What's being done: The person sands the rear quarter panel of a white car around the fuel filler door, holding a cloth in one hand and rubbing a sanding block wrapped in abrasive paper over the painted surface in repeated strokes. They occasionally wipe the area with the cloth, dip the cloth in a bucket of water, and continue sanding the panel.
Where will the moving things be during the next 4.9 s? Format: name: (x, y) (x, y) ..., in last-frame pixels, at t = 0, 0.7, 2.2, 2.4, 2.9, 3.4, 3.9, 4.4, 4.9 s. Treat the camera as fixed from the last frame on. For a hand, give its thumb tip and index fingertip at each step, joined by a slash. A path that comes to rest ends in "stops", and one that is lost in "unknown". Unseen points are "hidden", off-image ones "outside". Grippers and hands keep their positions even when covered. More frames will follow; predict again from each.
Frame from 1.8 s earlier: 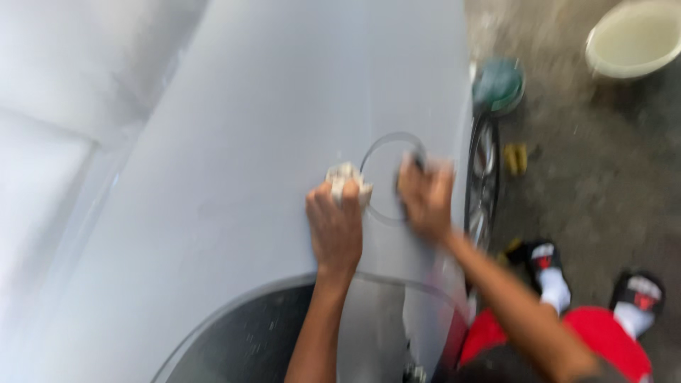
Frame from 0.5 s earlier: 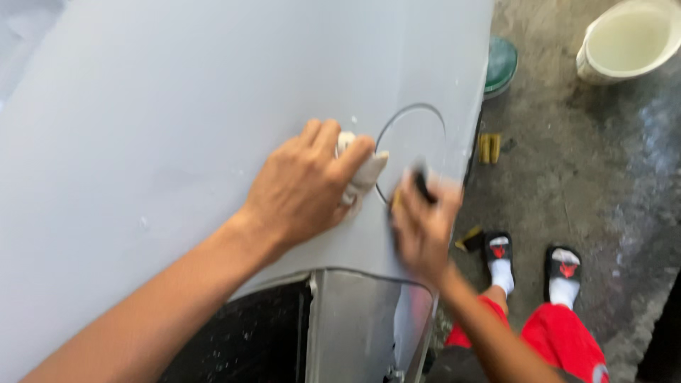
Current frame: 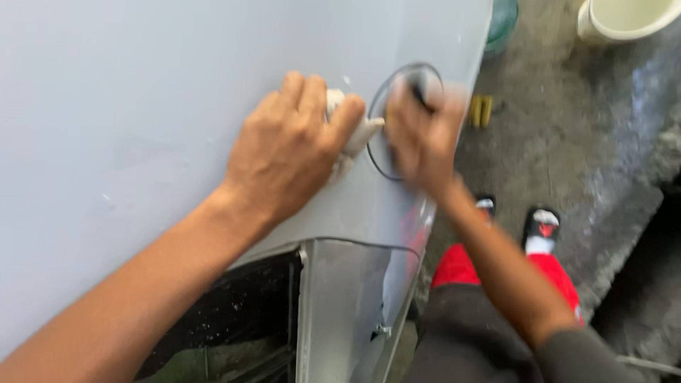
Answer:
crumpled white cloth: (350, 130) (350, 124) (342, 115) (345, 114) (344, 111) (351, 118) (356, 115) (351, 115) (352, 120)
brown sanding block: (410, 102) (420, 90) (452, 73) (421, 174) (452, 94) (410, 184) (424, 67) (418, 86) (404, 167)
black sandpaper with yellow backing: (416, 96) (425, 84) (453, 69) (426, 169) (451, 92) (415, 182) (429, 60) (421, 81) (410, 162)
left hand: (354, 121)/(341, 107) (356, 124)/(319, 117) (331, 112)/(339, 93) (342, 116)/(340, 94) (336, 111)/(340, 94) (357, 117)/(348, 98) (361, 118)/(350, 99) (353, 118)/(351, 100) (348, 121)/(346, 106)
right hand: (395, 109)/(401, 76) (401, 109)/(410, 76) (433, 117)/(445, 87) (421, 149)/(427, 116) (438, 122)/(450, 88) (443, 116)/(434, 90) (412, 91)/(417, 56) (397, 113)/(402, 80) (397, 138)/(399, 117)

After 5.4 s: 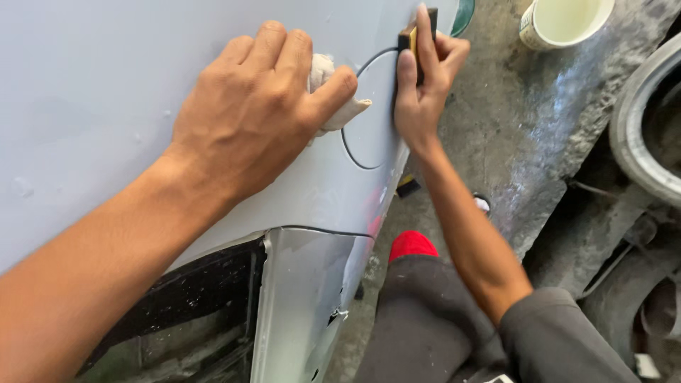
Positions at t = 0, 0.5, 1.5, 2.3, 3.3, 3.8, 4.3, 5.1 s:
brown sanding block: (417, 43) (381, 157) (406, 55) (360, 174) (394, 99) (384, 151) (420, 87) (401, 196)
black sandpaper with yellow backing: (419, 38) (385, 153) (409, 51) (364, 171) (396, 95) (386, 147) (420, 85) (400, 198)
left hand: (342, 100)/(325, 79) (347, 111)/(303, 96) (334, 95)/(322, 86) (318, 99)/(318, 85) (326, 100)/(320, 85) (337, 100)/(322, 83) (336, 99)/(323, 83) (331, 94)/(328, 75)
right hand: (399, 86)/(410, 55) (379, 131)/(391, 95) (390, 94)/(398, 63) (381, 110)/(385, 87) (378, 124)/(395, 85) (389, 116)/(405, 79) (403, 99)/(426, 63) (412, 180)/(420, 142)

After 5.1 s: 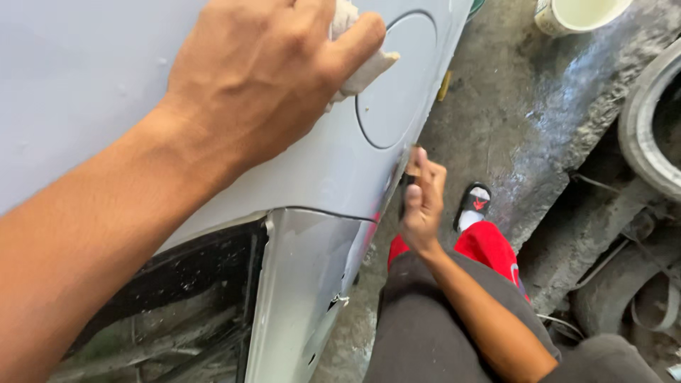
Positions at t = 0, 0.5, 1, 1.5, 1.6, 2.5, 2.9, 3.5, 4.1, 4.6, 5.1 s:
crumpled white cloth: (358, 59) (363, 61) (366, 146) (371, 125) (375, 116) (353, 104) (352, 98) (344, 101) (331, 112) (319, 115) (319, 116)
brown sanding block: (411, 179) (445, 164) (426, 154) (421, 145) (429, 135) (392, 109) (423, 92) (433, 104) (413, 123) (397, 118) (390, 115)
black sandpaper with yellow backing: (410, 181) (444, 168) (424, 158) (419, 149) (427, 140) (378, 123) (378, 100) (377, 119) (369, 122) (359, 125) (353, 129)
left hand: (345, 54)/(343, 32) (348, 55)/(344, 39) (329, 157)/(417, 107) (344, 152)/(415, 90) (350, 151)/(408, 91) (378, 125)/(372, 105) (371, 119)/(370, 93) (364, 117)/(359, 98) (347, 126)/(339, 111) (336, 129)/(337, 106) (336, 133)/(333, 109)
right hand: (424, 161)/(434, 121) (491, 149)/(433, 130) (483, 120)/(427, 99) (475, 96)/(432, 59) (475, 97)/(447, 51) (373, 169)/(403, 74) (394, 149)/(447, 59) (427, 143)/(467, 78) (417, 151)/(439, 74) (405, 150)/(424, 78) (400, 146)/(419, 74)

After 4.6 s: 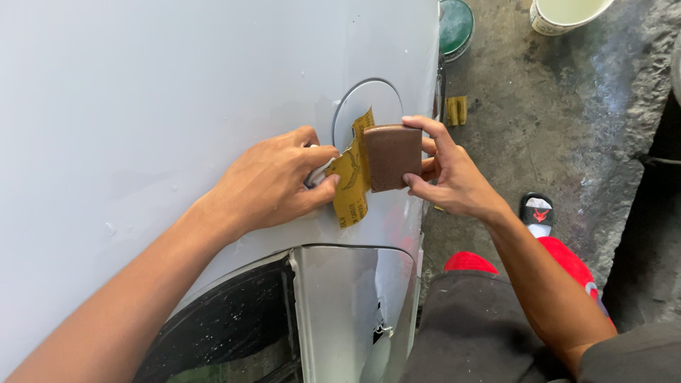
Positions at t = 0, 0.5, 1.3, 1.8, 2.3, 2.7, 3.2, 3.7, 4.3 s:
brown sanding block: (394, 157) (385, 157) (368, 158) (364, 160) (361, 163) (352, 169) (356, 161) (363, 165) (375, 165)
black sandpaper with yellow backing: (353, 172) (350, 176) (345, 173) (343, 176) (342, 176) (357, 167) (364, 160) (367, 158) (358, 162)
left hand: (333, 180)/(335, 162) (334, 182)/(332, 165) (337, 181)/(328, 169) (329, 184)/(328, 163) (331, 184)/(323, 167) (340, 187)/(328, 167) (347, 188)/(327, 166) (340, 179)/(330, 168) (338, 180)/(324, 172)
right hand: (409, 181)/(406, 121) (403, 180)/(398, 120) (386, 184)/(375, 108) (383, 190)/(369, 122) (373, 181)/(359, 136) (350, 210)/(362, 159) (343, 210)/(367, 147) (354, 210)/(363, 144) (379, 201)/(376, 131)

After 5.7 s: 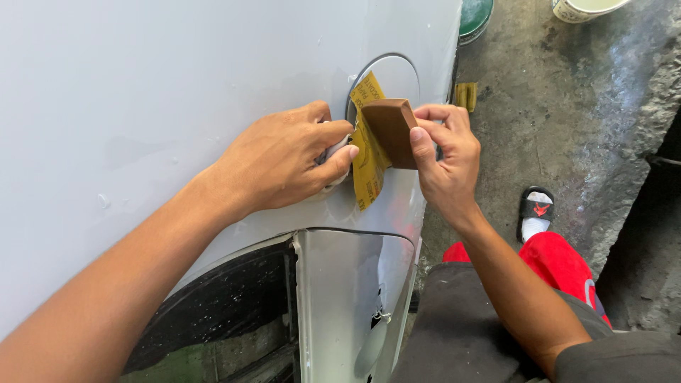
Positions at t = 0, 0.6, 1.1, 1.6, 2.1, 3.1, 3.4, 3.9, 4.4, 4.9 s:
crumpled white cloth: (335, 160) (332, 157) (329, 160) (318, 164) (319, 164) (328, 161) (329, 158) (331, 156) (334, 159) (342, 159)
brown sanding block: (393, 133) (381, 129) (401, 138) (385, 127) (385, 134) (365, 139) (363, 138) (364, 151) (364, 153) (427, 147)
black sandpaper with yellow backing: (368, 146) (364, 147) (366, 144) (359, 149) (362, 149) (366, 150) (368, 154) (366, 151) (366, 141) (427, 146)
left hand: (347, 153)/(341, 143) (346, 151)/(338, 138) (340, 153)/(332, 142) (335, 152)/(319, 150) (336, 153)/(320, 148) (343, 155)/(330, 146) (344, 153)/(326, 149) (352, 153)/(323, 148) (356, 151)/(326, 143) (361, 152)/(341, 142)
right hand: (409, 132)/(397, 120) (403, 136)/(398, 121) (416, 128)/(418, 123) (377, 143)/(402, 97) (374, 147)/(396, 101) (379, 153)/(387, 104) (372, 154)/(383, 121) (350, 176)/(373, 128) (351, 176)/(374, 133) (459, 133)/(412, 116)

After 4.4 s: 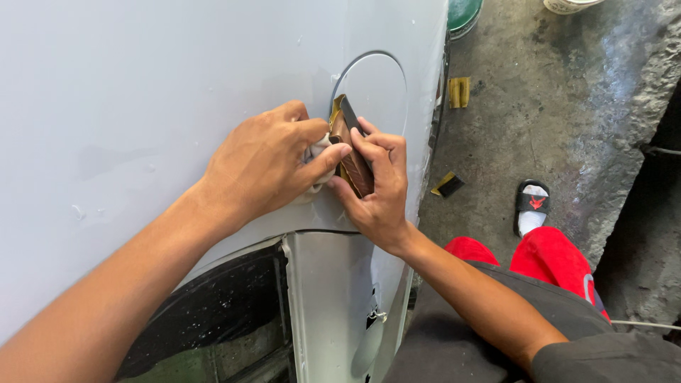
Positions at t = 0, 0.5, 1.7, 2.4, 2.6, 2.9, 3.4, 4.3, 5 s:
crumpled white cloth: (321, 160) (329, 159) (326, 158) (322, 151) (324, 142) (321, 128) (323, 141) (315, 135) (309, 161)
brown sanding block: (352, 152) (416, 144) (421, 99) (382, 135) (379, 122) (377, 164) (371, 60) (380, 178) outside
black sandpaper with yellow backing: (353, 140) (416, 143) (421, 96) (387, 128) (384, 114) (381, 159) (376, 50) (386, 174) outside
left hand: (342, 151)/(313, 144) (347, 151)/(328, 142) (347, 194)/(327, 137) (313, 151)/(312, 146) (312, 134)/(306, 129) (321, 117)/(305, 105) (334, 157)/(331, 132) (320, 151)/(308, 118) (299, 190)/(317, 155)
right hand: (340, 176)/(361, 132) (446, 129)/(399, 114) (413, 134)/(419, 107) (369, 159)/(384, 136) (376, 136)/(383, 119) (373, 144)/(375, 131) (369, 120)/(370, 104) (376, 169)/(383, 145) outside/(665, 60)

